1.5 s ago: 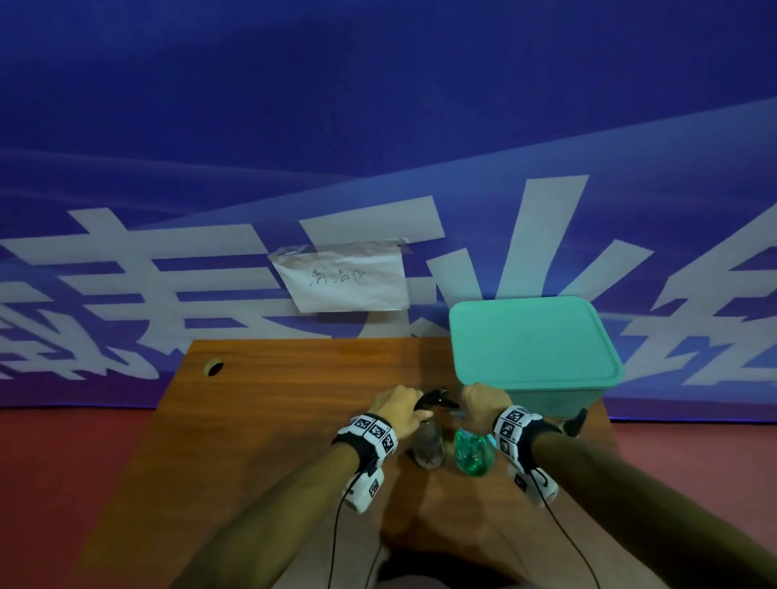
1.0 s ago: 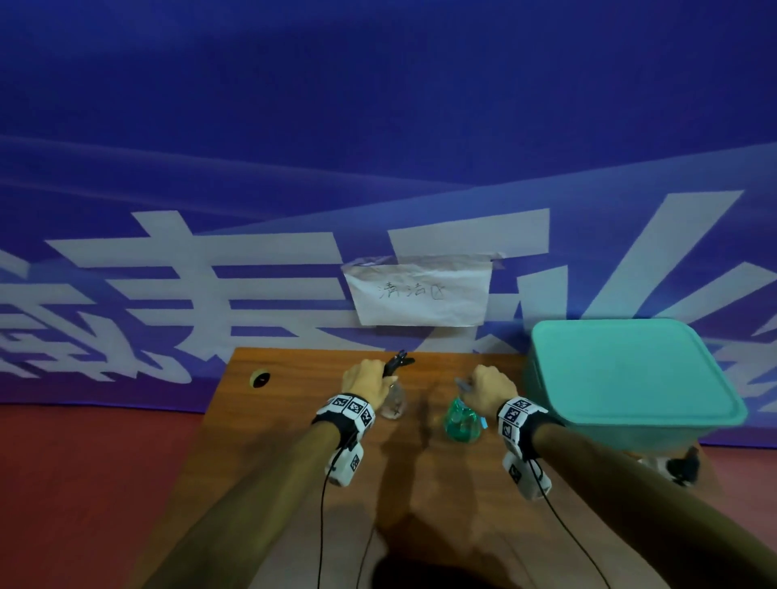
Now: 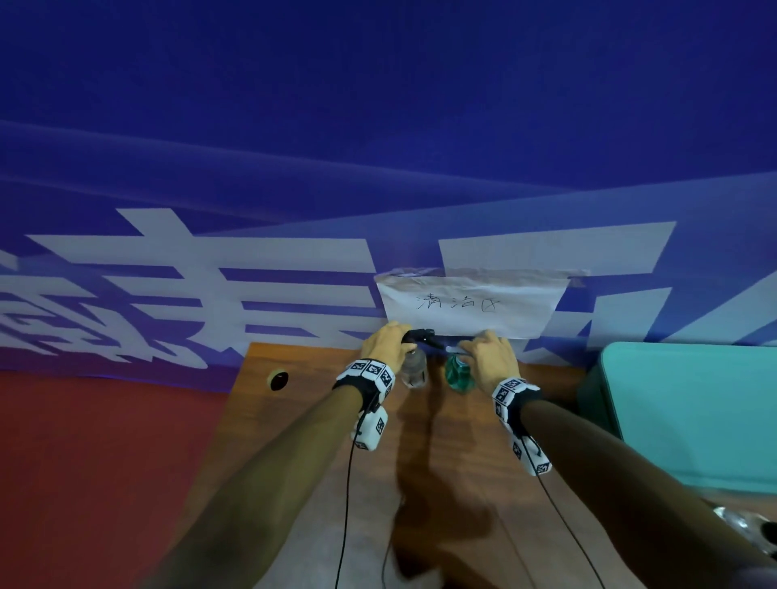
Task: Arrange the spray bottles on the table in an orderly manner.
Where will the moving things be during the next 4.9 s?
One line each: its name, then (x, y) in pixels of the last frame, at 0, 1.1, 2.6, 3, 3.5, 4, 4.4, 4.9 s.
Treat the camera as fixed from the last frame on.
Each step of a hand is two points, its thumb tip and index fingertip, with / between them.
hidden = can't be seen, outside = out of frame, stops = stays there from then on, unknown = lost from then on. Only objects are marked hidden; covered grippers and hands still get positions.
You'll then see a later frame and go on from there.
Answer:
round clear spray bottle with black trigger: (747, 526) (747, 526) (659, 530) (553, 510) (493, 406) (508, 380) stops
left hand: (412, 343)/(409, 339) (556, 419)/(560, 393) (709, 586)/(673, 522) (603, 574)/(570, 523) (497, 424)/(496, 391) (507, 391)/(508, 362) (523, 391)/(511, 362) (517, 380)/(512, 367)
right hand: (466, 355)/(461, 347) (617, 421)/(635, 405) (752, 540)/(734, 533) (615, 508)/(597, 500) (530, 411)/(519, 398) (538, 372)/(535, 374) (539, 365)/(535, 365) (525, 363)/(526, 351)

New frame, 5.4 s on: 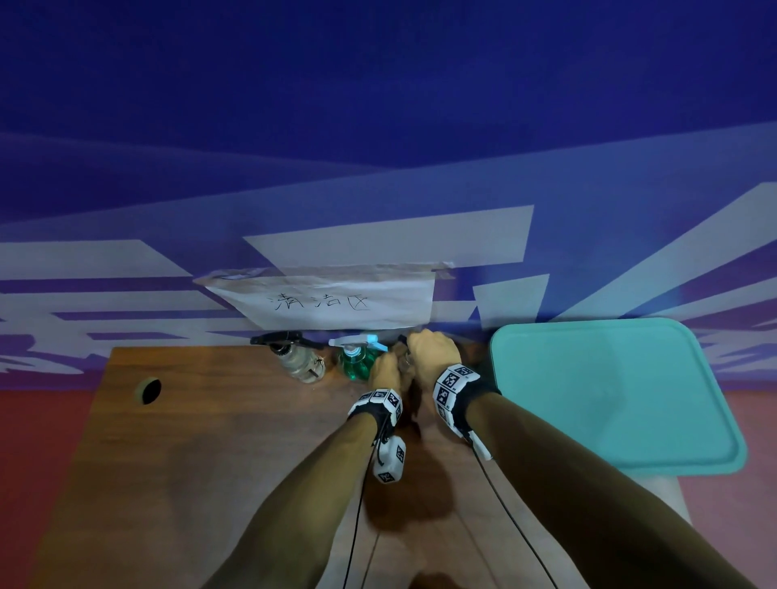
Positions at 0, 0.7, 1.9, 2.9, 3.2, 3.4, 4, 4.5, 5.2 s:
green spray bottle: (357, 359) (357, 359) (357, 359) (357, 359) (357, 359) (357, 359) (349, 365) (344, 362) (334, 364)
round clear spray bottle with black trigger: (404, 361) (402, 358) (401, 359) (405, 357) (411, 360) (409, 364) (428, 351) stops
left hand: (406, 369)/(408, 359) (402, 366)/(402, 363) (403, 366)/(399, 362) (396, 390)/(401, 355) (363, 409)/(359, 383) (350, 400)/(342, 378) (347, 389)/(331, 366) (358, 381)/(347, 358) (354, 375)/(346, 368)
right hand: (418, 355)/(417, 342) (415, 349)/(414, 342) (405, 352)/(411, 340) (412, 351)/(417, 339) (415, 355)/(425, 341) (411, 357)/(420, 339) (368, 368)/(363, 332) (353, 355)/(355, 332) (356, 351)/(353, 343)

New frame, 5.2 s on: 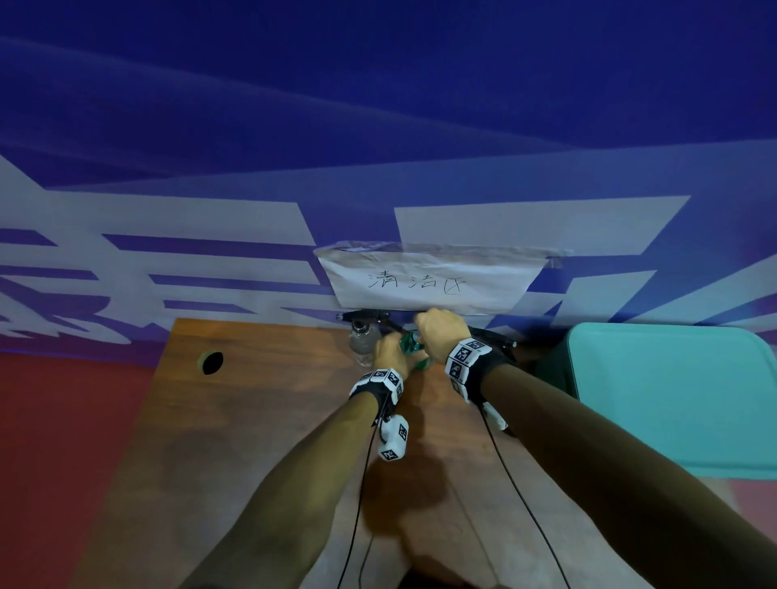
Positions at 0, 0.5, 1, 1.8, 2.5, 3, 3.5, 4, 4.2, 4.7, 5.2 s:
green spray bottle: (413, 347) (414, 347) (411, 345) (410, 347) (413, 375) (427, 349) stops
left hand: (424, 360)/(415, 353) (417, 354)/(409, 347) (414, 355)/(409, 350) (412, 354)/(409, 351) (409, 383)/(398, 356) (385, 351)/(344, 322) (361, 350)/(360, 343) (360, 344)/(356, 343) (364, 346)/(359, 343) (361, 345)/(356, 339) (359, 343)/(357, 336)
right hand: (430, 337)/(426, 330) (433, 336)/(426, 328) (422, 339)/(425, 330) (419, 342)/(426, 332) (408, 330)/(409, 318) (386, 347)/(378, 309) (365, 331)/(367, 315) (353, 330)/(368, 313) (359, 326)/(368, 314) stops

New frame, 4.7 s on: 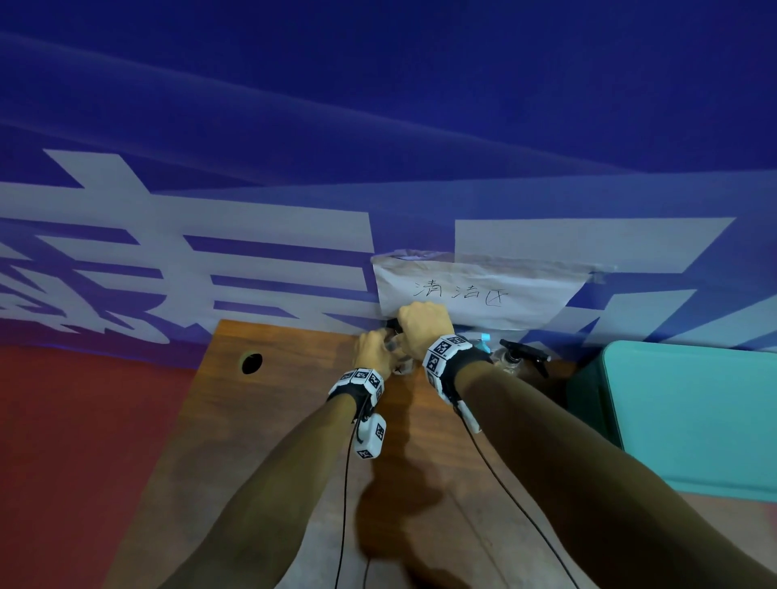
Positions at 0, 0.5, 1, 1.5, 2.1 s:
round clear spray bottle with black trigger: (514, 358) (514, 358) (514, 358) (514, 358) (498, 362)
left hand: (399, 352)/(395, 346) (397, 350)/(394, 344) (399, 351)/(398, 347) (429, 376)/(398, 339) (434, 366)/(415, 343)
right hand: (398, 332)/(409, 322) (398, 332)/(409, 320) (399, 338)/(406, 318) (496, 394)/(512, 398) (476, 375)/(492, 364)

